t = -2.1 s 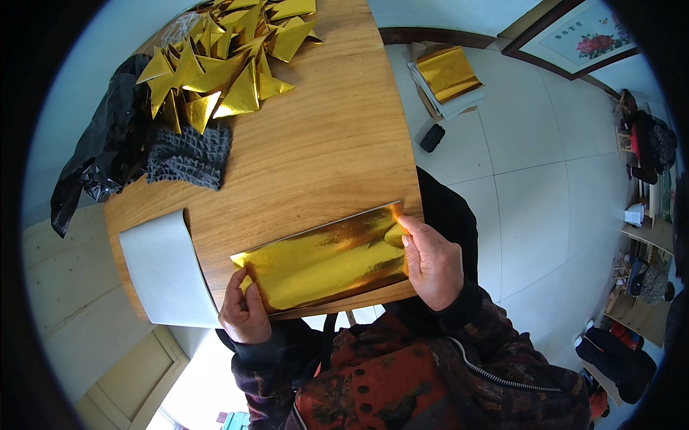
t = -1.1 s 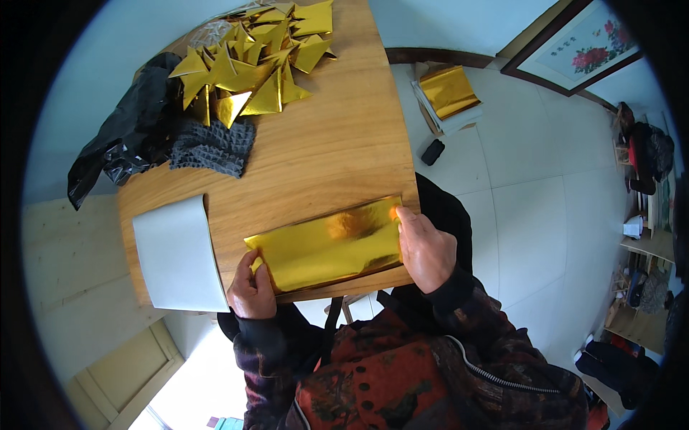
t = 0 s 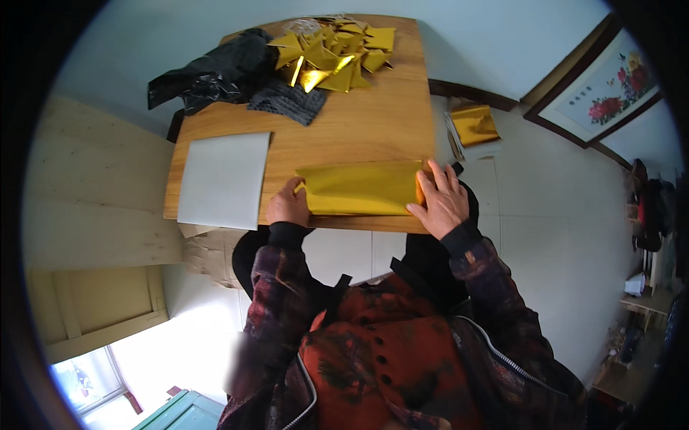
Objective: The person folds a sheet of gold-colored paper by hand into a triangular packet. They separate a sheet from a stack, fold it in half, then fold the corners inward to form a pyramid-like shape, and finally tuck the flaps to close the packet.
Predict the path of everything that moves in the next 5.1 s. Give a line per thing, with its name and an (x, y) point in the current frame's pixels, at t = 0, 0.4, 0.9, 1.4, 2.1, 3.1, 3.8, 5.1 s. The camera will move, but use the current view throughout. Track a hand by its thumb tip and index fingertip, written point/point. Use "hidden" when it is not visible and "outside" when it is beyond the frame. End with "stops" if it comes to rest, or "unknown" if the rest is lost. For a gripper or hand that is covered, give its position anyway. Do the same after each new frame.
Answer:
left hand: (302, 191)/(300, 181) (300, 188)/(299, 179) (301, 187)/(299, 178) (299, 190)/(296, 180) (446, 238)/(430, 183) (348, 242)/(319, 196) (333, 247)/(322, 204) (367, 242)/(359, 194)
right hand: (412, 207)/(423, 174) (412, 214)/(423, 172) (419, 202)/(423, 172) (423, 213)/(421, 174) (427, 208)/(424, 177) (425, 213)/(424, 174) (419, 215)/(420, 176) (382, 199)/(399, 163)

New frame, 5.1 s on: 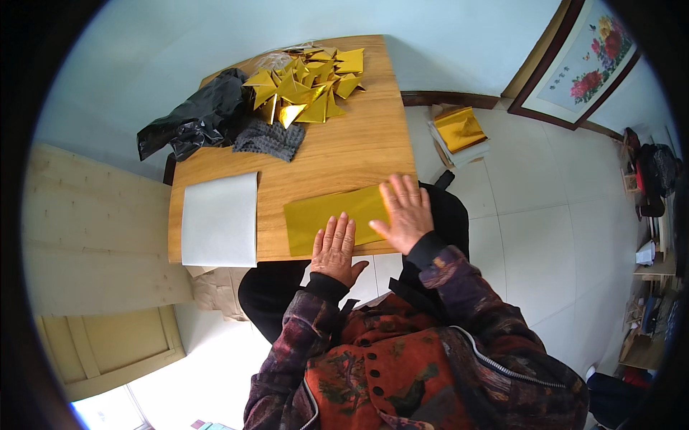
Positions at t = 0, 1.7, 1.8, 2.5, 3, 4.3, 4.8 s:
gold foil paper sheet: (342, 213) (340, 227) (340, 228) (330, 235) (332, 236) (294, 232) (344, 246)
left hand: (365, 265)/(350, 220) (366, 264)/(372, 248) (364, 265)/(369, 250) (345, 275)/(363, 263) (345, 278)/(363, 266) (239, 257)/(248, 235) (296, 264)/(304, 245)
right hand: (373, 222)/(385, 185) (415, 234)/(408, 218) (415, 234)/(407, 218) (404, 252)/(398, 238) (404, 248)/(400, 234) (404, 246)/(398, 232) (341, 219)/(353, 210)

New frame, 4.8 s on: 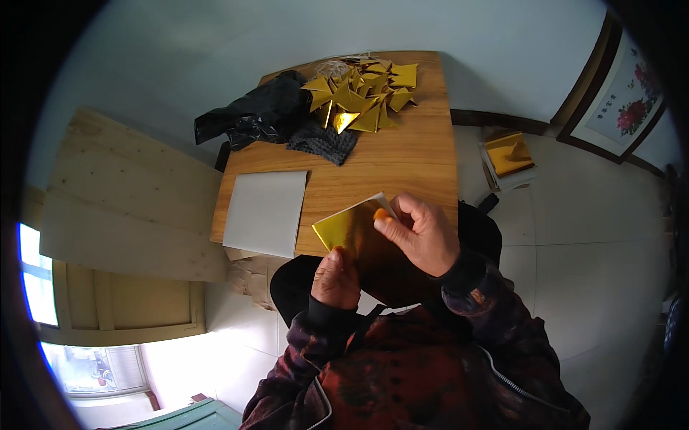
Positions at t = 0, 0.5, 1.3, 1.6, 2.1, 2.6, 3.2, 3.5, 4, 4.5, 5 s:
gold foil paper sheet: (377, 249) (375, 252) (371, 261) (372, 261) (372, 262) (370, 255) (372, 261) (365, 260) (375, 259) (359, 232) (361, 211)
left hand: (330, 259)/(340, 243) (330, 259)/(338, 252) (312, 248)/(325, 247) (315, 256)/(324, 247) (317, 258)/(322, 247) (321, 249)/(324, 250) (316, 247)/(315, 227) (313, 245)/(321, 241) (344, 261)/(347, 262) (340, 252)/(338, 255) (337, 228)/(341, 224)
right hand: (376, 223)/(390, 217) (383, 210)/(396, 227) (373, 226)/(391, 232) (374, 226)/(393, 234) (375, 226)/(388, 232) (380, 219)/(392, 229) (380, 217)/(393, 228) (363, 221)/(377, 233) (364, 196)/(367, 206) (357, 175)/(364, 183) (416, 213)/(414, 214)

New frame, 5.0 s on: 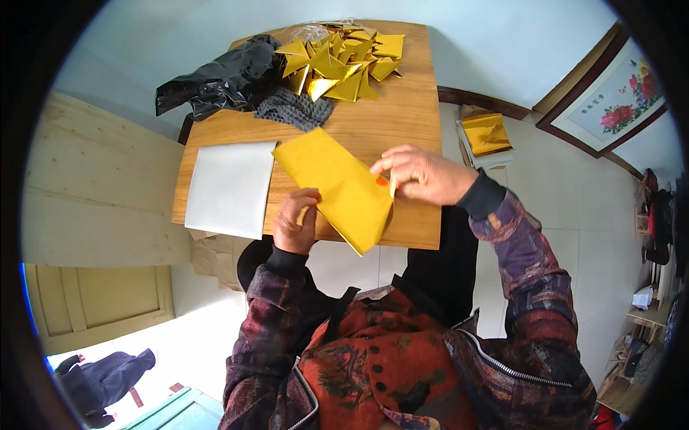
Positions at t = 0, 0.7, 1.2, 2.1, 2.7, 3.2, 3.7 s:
left hand: (309, 205)/(314, 201) (378, 240)/(383, 219) (397, 265)/(392, 210) (373, 247)/(380, 237) (371, 212)/(366, 213) (369, 198)/(360, 201) (366, 197)/(357, 201)
right hand: (399, 191)/(396, 192) (412, 213)/(410, 210) (431, 216)/(412, 200) (395, 252)/(398, 215) (409, 236)/(408, 221) (411, 218)/(419, 216) (409, 215)/(420, 215)

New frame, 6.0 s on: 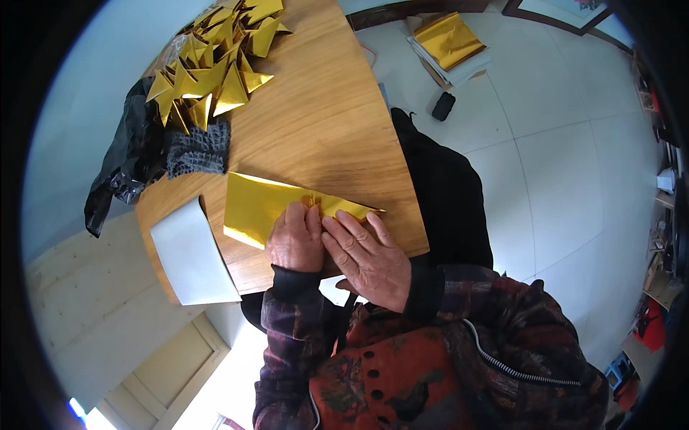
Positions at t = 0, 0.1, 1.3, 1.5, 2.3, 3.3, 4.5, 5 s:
gold foil paper sheet: (289, 206) (289, 206) (284, 207) (285, 205) (291, 193) (287, 198) (288, 196) (285, 192)
left hand: (314, 207)/(305, 218) (314, 207)/(304, 218) (316, 205)/(306, 212) (315, 201)/(307, 206) (341, 254)/(320, 228) (323, 248)/(315, 226) (326, 252)/(313, 226) (316, 229)/(309, 213)
right hand: (339, 284)/(326, 237) (340, 283)/(326, 236) (349, 262)/(334, 230) (354, 265)/(334, 228) (367, 245)/(327, 229) (354, 274)/(335, 227) (374, 242)/(374, 191) (378, 292)/(372, 275)

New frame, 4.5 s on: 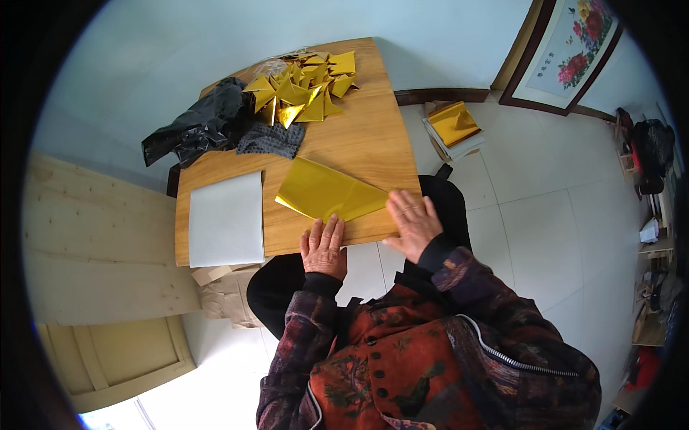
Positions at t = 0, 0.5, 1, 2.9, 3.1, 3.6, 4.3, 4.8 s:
gold foil paper sheet: (328, 193) (328, 189) (341, 207) (368, 206) stops
left hand: (342, 251)/(340, 220) (342, 223)/(340, 210) (345, 209)/(338, 180) (353, 212)/(334, 186) (349, 207)/(329, 185) (362, 250)/(357, 205) stops
right hand: (384, 242)/(391, 201) (384, 278)/(381, 263) (387, 283)/(384, 269) (406, 246)/(396, 204) (403, 240)/(389, 203) (405, 246)/(388, 203) (374, 210)/(368, 182) (403, 234)/(398, 198)

